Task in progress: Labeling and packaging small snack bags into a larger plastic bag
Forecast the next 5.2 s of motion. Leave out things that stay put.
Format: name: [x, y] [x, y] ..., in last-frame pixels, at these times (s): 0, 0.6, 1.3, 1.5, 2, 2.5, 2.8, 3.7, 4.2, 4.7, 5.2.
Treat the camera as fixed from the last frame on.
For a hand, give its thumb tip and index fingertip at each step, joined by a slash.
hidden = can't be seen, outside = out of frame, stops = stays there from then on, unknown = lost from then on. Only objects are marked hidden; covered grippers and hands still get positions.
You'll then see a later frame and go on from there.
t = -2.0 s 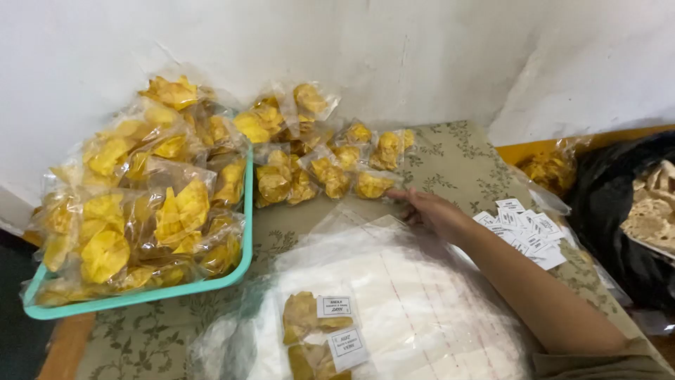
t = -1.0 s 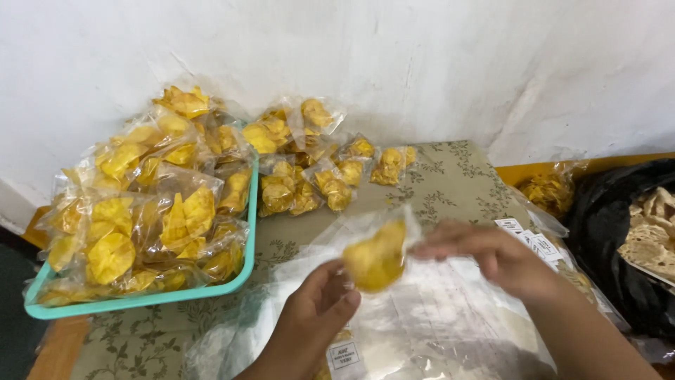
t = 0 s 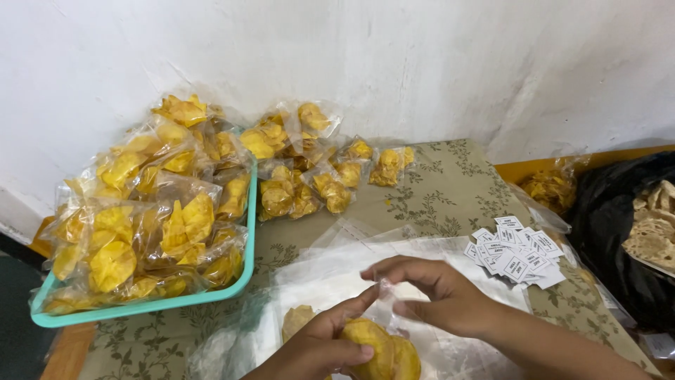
small clear bag of yellow chips: [380, 348] [336, 262] [335, 265] [337, 266] [339, 266] [329, 255] [330, 255] [329, 262] [344, 296] [349, 299] [332, 265]
left hand: [369, 349]/[380, 289] [324, 268]/[317, 253] [318, 268]/[307, 251] [321, 271]/[322, 252] [324, 271]/[328, 256] [313, 267]/[310, 256] [315, 271]/[312, 260] [305, 274]/[333, 260] [329, 296]/[347, 276] [337, 299]/[351, 282] [320, 274]/[325, 272]
right hand: [393, 301]/[383, 285] [455, 213]/[452, 207] [502, 199]/[456, 220] [508, 211]/[439, 227] [514, 214]/[444, 241] [486, 186]/[469, 196] [492, 246]/[493, 227] [452, 208]/[444, 207] [384, 303]/[374, 294] [378, 298]/[372, 262] [504, 195]/[502, 182]

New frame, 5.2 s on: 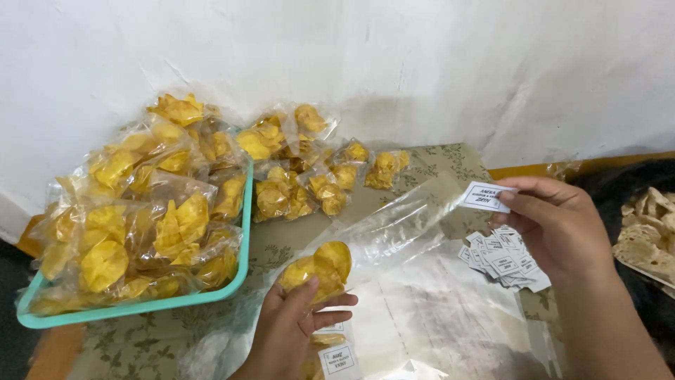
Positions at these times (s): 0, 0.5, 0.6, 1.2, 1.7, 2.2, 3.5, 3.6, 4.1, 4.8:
small clear bag of yellow chips: [328, 267] [334, 272] [334, 273] [329, 273] [337, 284] stops
white printed paper label: [488, 196] [449, 238] [443, 240] [453, 237] [411, 278] [387, 270] [385, 274] [382, 278] [372, 283] [373, 291]
left hand: [316, 276]/[321, 274] [319, 286]/[322, 278] [319, 285]/[325, 275] [312, 290]/[316, 267] [333, 297]/[328, 269] [347, 297]/[338, 281] [347, 296]/[341, 280] [347, 296]/[342, 280] [346, 294]/[347, 277] [346, 299]/[345, 282]
right hand: [498, 200]/[495, 187] [482, 213]/[450, 221] [481, 215]/[443, 221] [472, 226]/[464, 223] [465, 295]/[429, 271] [410, 267]/[399, 256] [398, 270]/[397, 263] [397, 270]/[391, 267] [392, 277]/[388, 272] [392, 279]/[384, 278]

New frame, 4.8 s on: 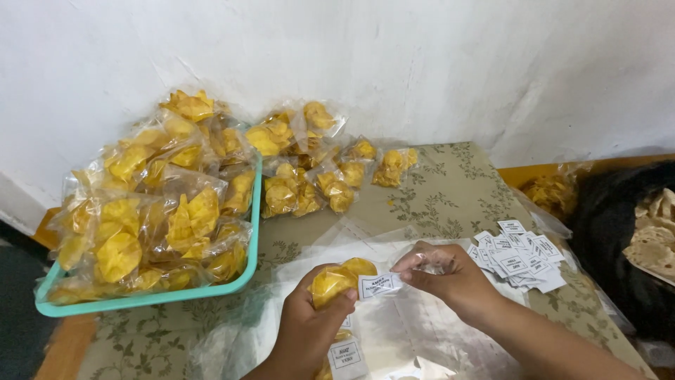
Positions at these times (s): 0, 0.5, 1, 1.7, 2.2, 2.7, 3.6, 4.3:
small clear bag of yellow chips: [348, 280] [349, 283] [350, 282] [351, 283] [352, 286] [341, 277] [422, 280] [376, 328]
white printed paper label: [380, 285] [380, 291] [381, 286] [377, 290] [373, 293] [362, 279] [407, 277] [382, 315]
left hand: [354, 292]/[352, 276] [347, 287]/[350, 277] [346, 286]/[353, 278] [350, 286]/[353, 278] [360, 295]/[361, 278] [351, 286]/[342, 271] [348, 285]/[346, 263] [364, 302]/[358, 300]
right hand: [399, 274]/[392, 273] [400, 278]/[400, 279] [400, 274]/[403, 276] [390, 290]/[396, 282] [389, 292]/[393, 286] [440, 249]/[446, 245] [424, 250]/[423, 249] [408, 308]/[391, 285]

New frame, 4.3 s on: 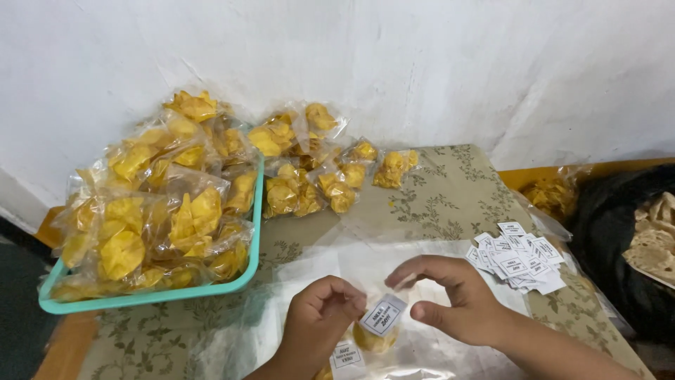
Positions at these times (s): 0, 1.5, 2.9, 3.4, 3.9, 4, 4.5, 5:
small clear bag of yellow chips: [377, 327] [584, 236] [459, 222] [466, 247] [411, 293] [404, 292] [369, 265] [340, 266]
white printed paper label: [383, 315] [616, 227] [490, 209] [491, 224] [426, 273] [419, 268] [395, 263] [367, 264]
pair of labeled chip bags: [337, 356] [319, 346] [351, 336] [357, 338] [361, 331] [364, 332] [346, 330] [331, 329]
left hand: [365, 301]/[359, 300] [359, 329]/[348, 322] [346, 305]/[350, 295] [346, 298]/[347, 302] [348, 295]/[352, 296] [354, 298]/[357, 297] [353, 296]/[343, 262] [378, 336]/[356, 269]
right hand: [409, 307]/[391, 284] [625, 198]/[623, 206] [495, 195]/[481, 200] [492, 211]/[479, 215] [437, 260]/[421, 262] [434, 256]/[413, 253] [408, 257]/[390, 250] [396, 286]/[392, 280]

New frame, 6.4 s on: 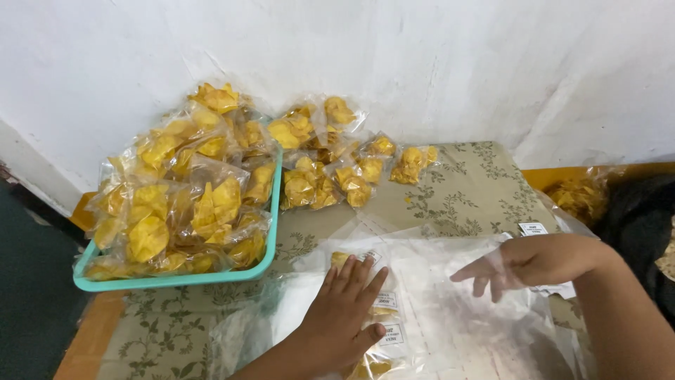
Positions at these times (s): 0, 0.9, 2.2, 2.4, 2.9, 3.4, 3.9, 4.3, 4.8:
small clear bag of yellow chips: [350, 264] [351, 268] [337, 282] [337, 282] [337, 282] [337, 282] [337, 282] [337, 282] hidden
white printed paper label: [370, 259] [367, 254] [354, 277] [354, 277] [354, 277] [354, 277] hidden hidden hidden
clear bag of bright yellow chips: [291, 130] [291, 130] [291, 130] [291, 130] [279, 131] [418, 296] [418, 310] [410, 305] [395, 283]
left hand: [390, 325]/[385, 271] [334, 261]/[330, 242] [357, 261]/[341, 225] [316, 188]/[292, 176] [315, 162]/[284, 121] [367, 337]/[393, 244] [419, 323]/[424, 256] [406, 313]/[410, 273] [395, 302]/[396, 262]
right hand: [502, 282]/[458, 278] [514, 232]/[492, 214] [481, 288]/[473, 268] [480, 288]/[472, 267] [480, 292]/[472, 260] [518, 260]/[448, 282] [454, 283]/[410, 270] [490, 246]/[468, 218] [519, 221]/[520, 217]

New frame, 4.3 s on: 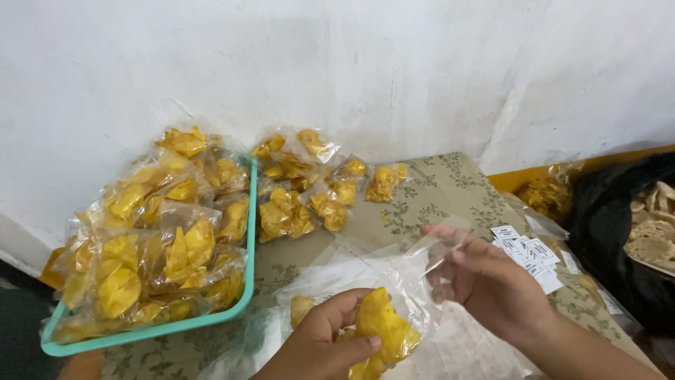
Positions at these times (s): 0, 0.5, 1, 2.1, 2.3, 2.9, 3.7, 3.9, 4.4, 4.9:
clear bag of bright yellow chips: [384, 327] [368, 306] [364, 307] [361, 305] [360, 306] [360, 306] [361, 308] [362, 306] [361, 309] [363, 314]
white printed paper label: hidden hidden hidden hidden [503, 227] [539, 206] [506, 186] [479, 220] [430, 280] [405, 300]
left hand: [378, 336]/[382, 294] [367, 326]/[368, 285] [362, 331]/[361, 283] [357, 329]/[354, 279] [359, 330]/[357, 280] [358, 330]/[357, 282] [361, 330]/[359, 282] [360, 330]/[359, 282] [359, 332]/[359, 283] [365, 337]/[369, 292]
right hand: [448, 259]/[428, 235] [474, 231]/[474, 228] [491, 215]/[444, 252] [496, 237]/[519, 217] [497, 236]/[522, 227] [543, 221]/[548, 198] [504, 189]/[505, 191] [481, 223]/[475, 210] [489, 265]/[441, 267] [422, 291]/[410, 292]

